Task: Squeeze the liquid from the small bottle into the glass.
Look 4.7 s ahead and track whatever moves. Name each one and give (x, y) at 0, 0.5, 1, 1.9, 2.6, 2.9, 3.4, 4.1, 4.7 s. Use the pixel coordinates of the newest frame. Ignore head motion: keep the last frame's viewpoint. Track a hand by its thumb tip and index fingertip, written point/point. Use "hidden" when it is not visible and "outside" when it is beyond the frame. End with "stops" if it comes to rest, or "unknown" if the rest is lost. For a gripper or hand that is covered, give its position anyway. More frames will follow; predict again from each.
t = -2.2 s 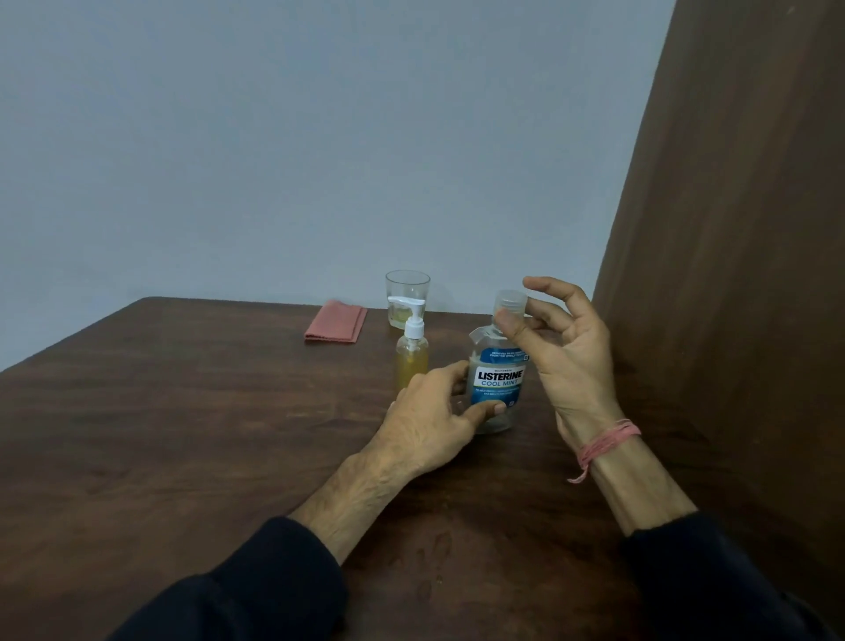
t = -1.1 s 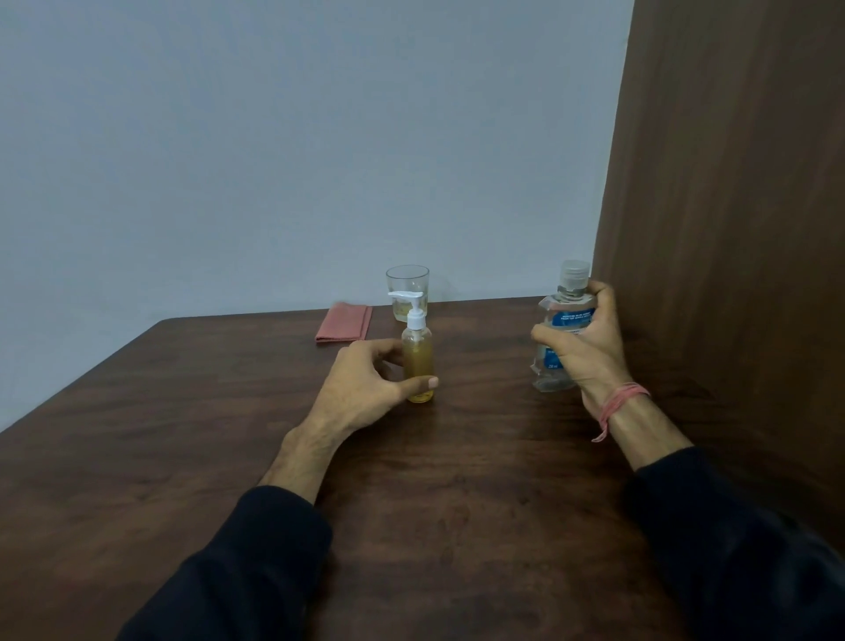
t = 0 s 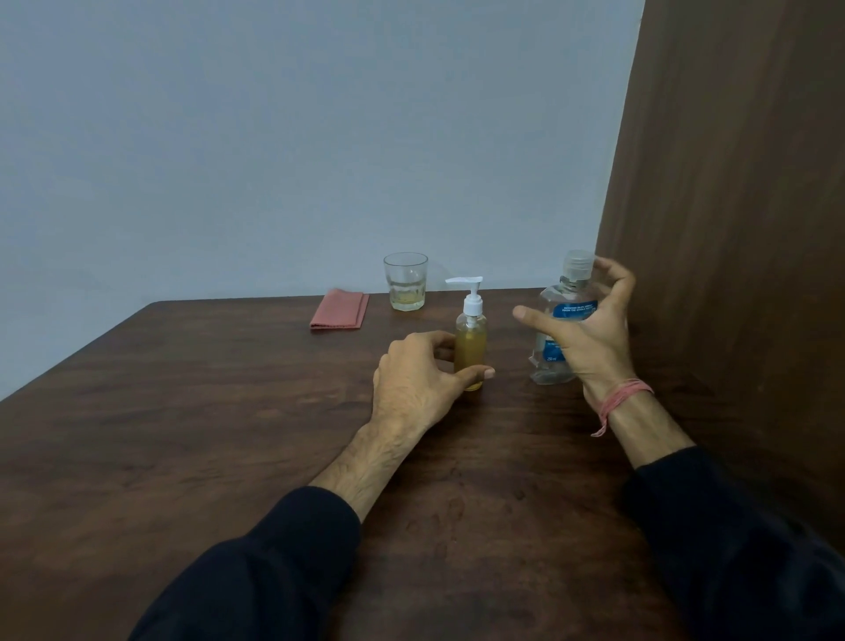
small pump bottle of yellow liquid: (470, 342) (470, 343) (471, 340) (467, 332) (443, 358) (438, 364) (451, 355) (457, 354) (462, 352)
clear drinking glass: (407, 282) (407, 282) (407, 282) (407, 295) (382, 341) (392, 338) (392, 340) (399, 346) (404, 350)
left hand: (497, 363)/(459, 340) (487, 370)/(465, 345) (429, 365)/(421, 310) (432, 321)/(398, 284) (416, 359)/(378, 298) (421, 355)/(386, 296) (418, 356)/(388, 299) (439, 368)/(398, 304) (427, 380)/(399, 309)
right hand: (521, 311)/(591, 261) (474, 324)/(484, 274) (449, 356)/(480, 274) (442, 343)/(471, 277) (426, 375)/(433, 312) (420, 375)/(421, 319) (433, 360)/(441, 315) (439, 355)/(449, 311) (444, 355)/(454, 314)

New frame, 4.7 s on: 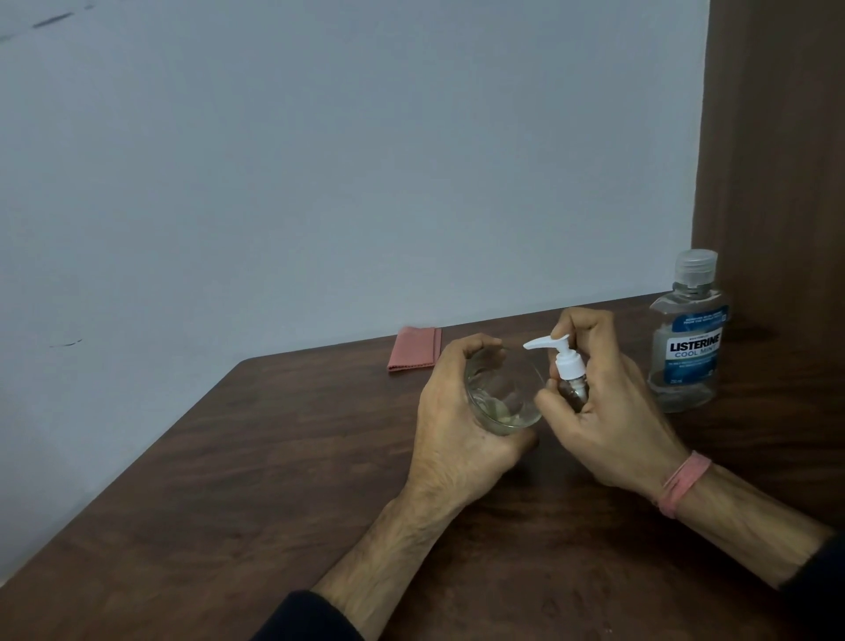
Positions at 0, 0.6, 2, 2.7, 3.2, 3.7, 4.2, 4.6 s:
small pump bottle of yellow liquid: (574, 387) (577, 387) (582, 382) (588, 386) (576, 372) (569, 367) (570, 368) (553, 328)
clear drinking glass: (503, 390) (504, 390) (493, 401) (498, 402) (477, 331) (472, 309) stops
left hand: (529, 419)/(487, 343) (533, 420)/(488, 340) (539, 405)/(476, 347) (492, 407)/(504, 385) (456, 332)/(473, 322) (472, 321)/(471, 289) (586, 411)/(568, 379) (570, 359)/(555, 345)
right hand: (546, 390)/(553, 342) (546, 387)/(557, 331) (574, 335)/(557, 304) (567, 356)/(574, 321) (570, 343)/(567, 307) (570, 342)/(566, 306) (571, 341)/(569, 306) (574, 336)/(585, 326)

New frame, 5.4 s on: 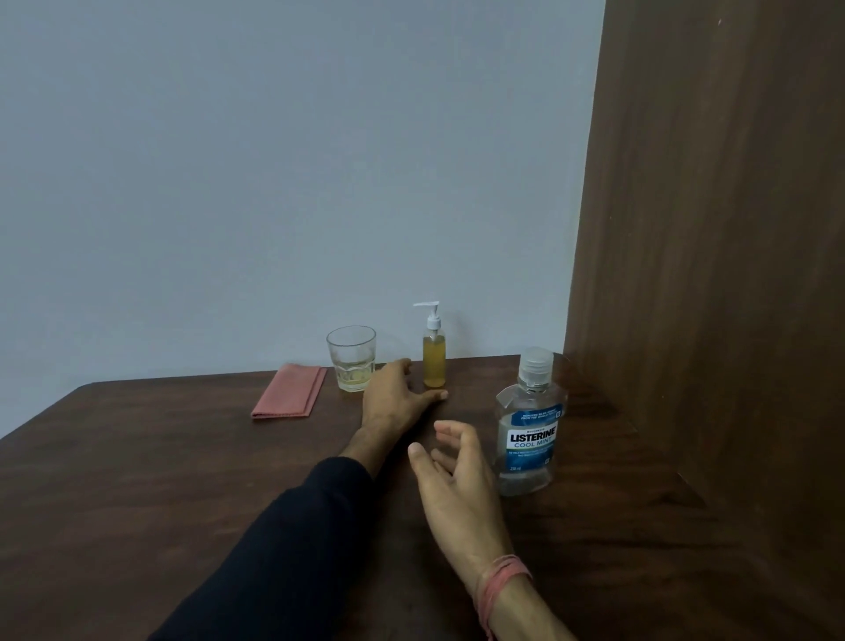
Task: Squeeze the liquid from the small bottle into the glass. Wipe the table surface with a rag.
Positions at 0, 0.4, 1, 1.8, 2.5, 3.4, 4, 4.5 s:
Listerine mouthwash bottle: (529, 427) (529, 427) (520, 382) (511, 330) stops
folded pink rag: (291, 391) (291, 391) (291, 391) (291, 391) (296, 387) outside outside (400, 638)
left hand: (447, 395)/(409, 361) (451, 472)/(444, 434) (521, 432)/(497, 396) (508, 372)/(487, 349) (306, 404)/(291, 389) outside outside/(148, 628) outside/(148, 611)
right hand: (412, 443)/(430, 419) (467, 430)/(474, 430) (521, 431)/(531, 396) (505, 376)/(522, 344) (478, 415)/(498, 411) outside outside outside/(310, 608)

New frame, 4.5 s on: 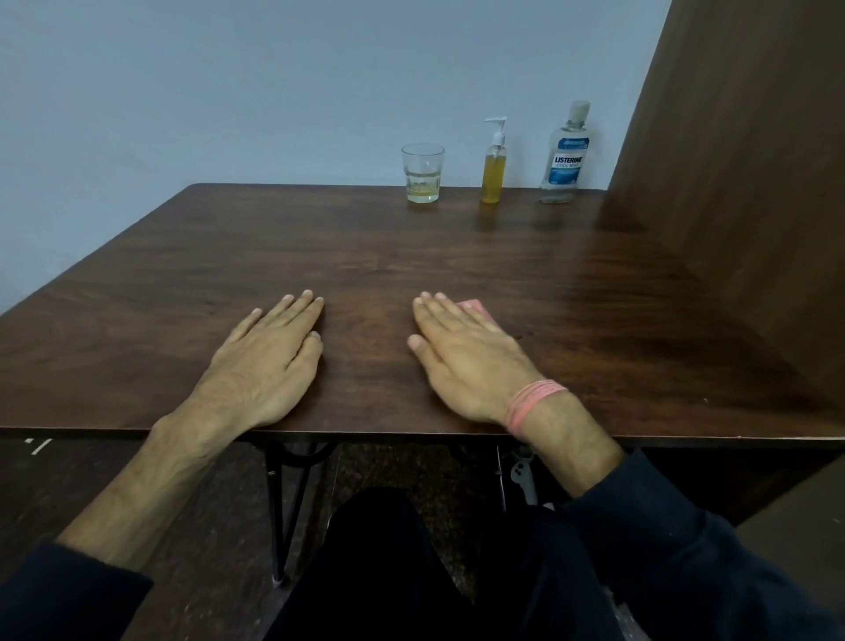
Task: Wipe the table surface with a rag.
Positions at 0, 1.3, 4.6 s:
folded pink rag: (475, 313) (477, 314) (510, 359)
left hand: (309, 327)/(315, 288) (376, 315)/(374, 280) (344, 310)/(350, 274)
right hand: (415, 334)/(418, 293) (446, 339)/(438, 300) (432, 337)/(462, 305)

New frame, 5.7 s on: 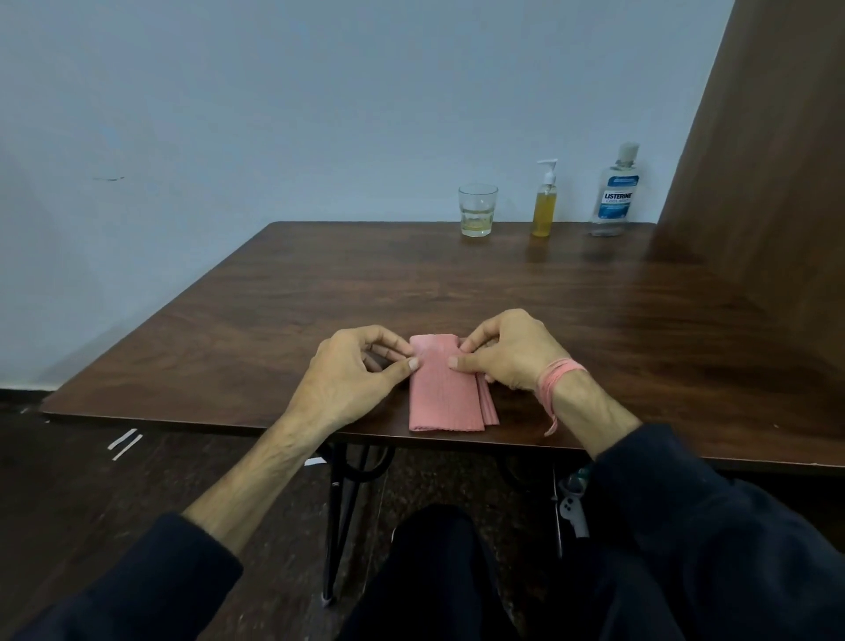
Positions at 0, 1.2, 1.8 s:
folded pink rag: (446, 385) (441, 338) (424, 223)
left hand: (419, 362)/(407, 359) (418, 323)/(391, 314) (408, 244)/(416, 217)
right hand: (448, 360)/(464, 358) (450, 318)/(462, 301) (429, 247)/(436, 204)

